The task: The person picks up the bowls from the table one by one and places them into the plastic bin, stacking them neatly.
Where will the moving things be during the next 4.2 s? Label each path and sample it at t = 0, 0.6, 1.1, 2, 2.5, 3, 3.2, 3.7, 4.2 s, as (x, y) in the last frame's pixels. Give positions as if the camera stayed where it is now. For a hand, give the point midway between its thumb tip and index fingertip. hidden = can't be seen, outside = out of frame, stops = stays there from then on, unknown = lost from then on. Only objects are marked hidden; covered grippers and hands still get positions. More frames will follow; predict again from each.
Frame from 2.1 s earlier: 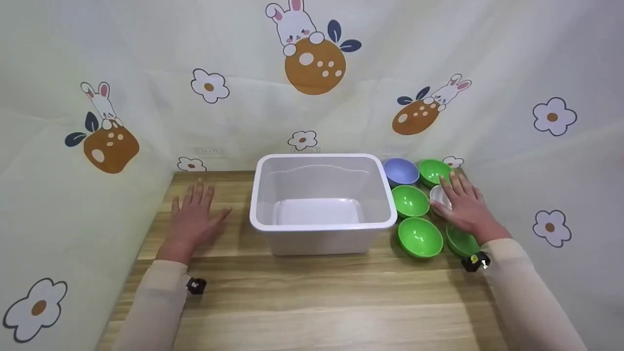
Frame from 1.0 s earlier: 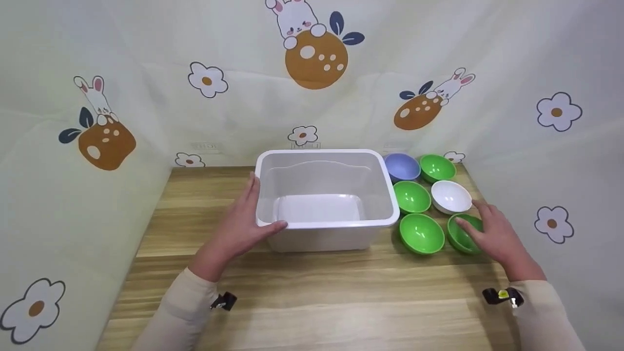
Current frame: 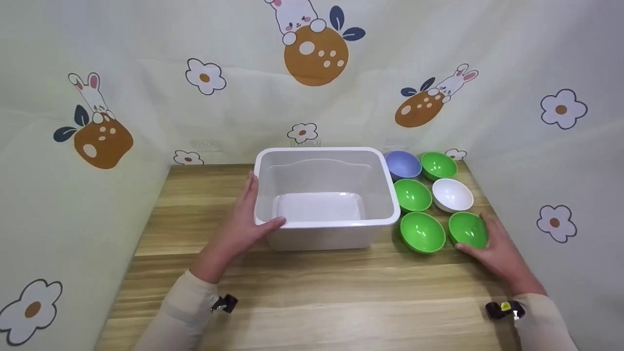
green plastic bowl: (469, 231) (470, 231) (476, 223) (451, 192) (423, 181) (387, 175) (375, 173) (351, 167) (333, 163)
right hand: (466, 231) (469, 233) (473, 226) (445, 195) (418, 183) (382, 179) (370, 176) (346, 172) (331, 168)

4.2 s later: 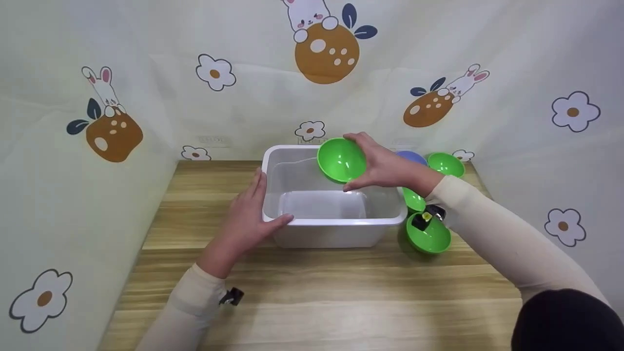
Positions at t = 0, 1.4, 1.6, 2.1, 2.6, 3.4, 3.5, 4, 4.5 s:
green plastic bowl: (341, 161) (308, 178) (307, 183) (303, 192) (298, 197) stops
right hand: (339, 166) (306, 183) (305, 189) (302, 198) (301, 202) (302, 203) (303, 203) (311, 196) (342, 174)

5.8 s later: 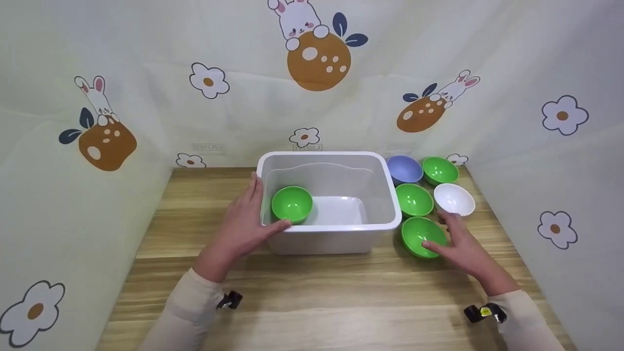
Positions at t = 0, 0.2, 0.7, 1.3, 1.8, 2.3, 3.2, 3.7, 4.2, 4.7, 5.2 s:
green plastic bowl: (424, 238) (423, 237) (423, 237) (424, 236) (424, 237) (426, 236) (441, 203) (427, 187) (408, 177) (386, 172) (369, 170)
right hand: (424, 231) (420, 237) (420, 240) (419, 240) (420, 239) (421, 239) (436, 207) (423, 190) (404, 180) (381, 176) (363, 174)

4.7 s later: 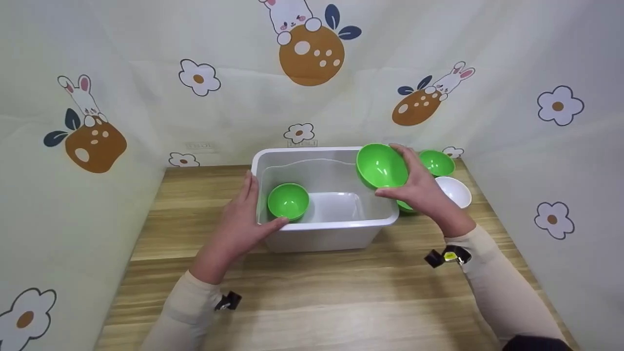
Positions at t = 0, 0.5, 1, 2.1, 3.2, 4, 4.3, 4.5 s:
green plastic bowl: (382, 168) (365, 166) (345, 164) (308, 162) (287, 184) (285, 194) stops
right hand: (377, 172) (359, 170) (341, 168) (307, 167) (287, 188) (285, 198) stops

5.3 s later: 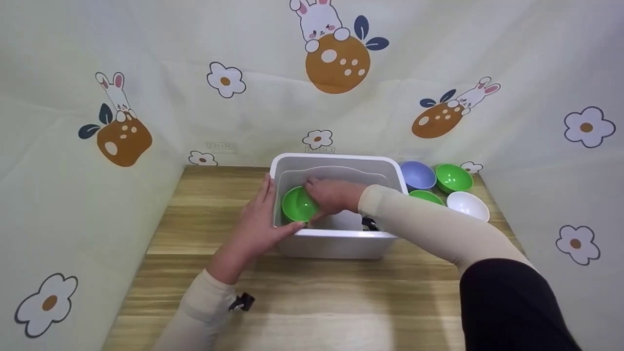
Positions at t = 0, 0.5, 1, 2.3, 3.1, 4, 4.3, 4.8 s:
right hand: (302, 209) (309, 208) (339, 187) (433, 217) (462, 210) (470, 211) (468, 213) (463, 215)

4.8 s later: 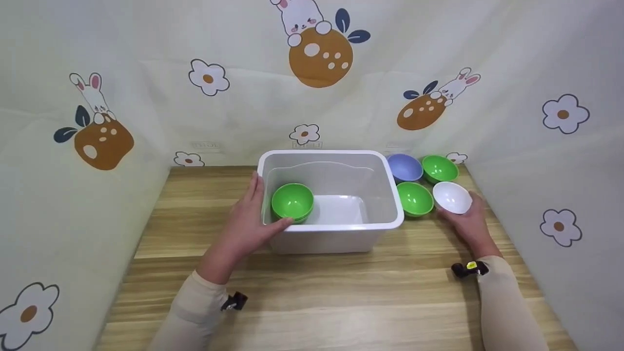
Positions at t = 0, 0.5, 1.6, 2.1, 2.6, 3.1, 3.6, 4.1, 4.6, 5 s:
white plastic bowl: (452, 198) (453, 197) (442, 174) (431, 168) (418, 162) (402, 162) (383, 163) (365, 164) (346, 162) (336, 156)
right hand: (450, 204) (450, 203) (441, 180) (429, 172) (415, 168) (399, 168) (382, 168) (364, 170) (345, 168) (334, 163)

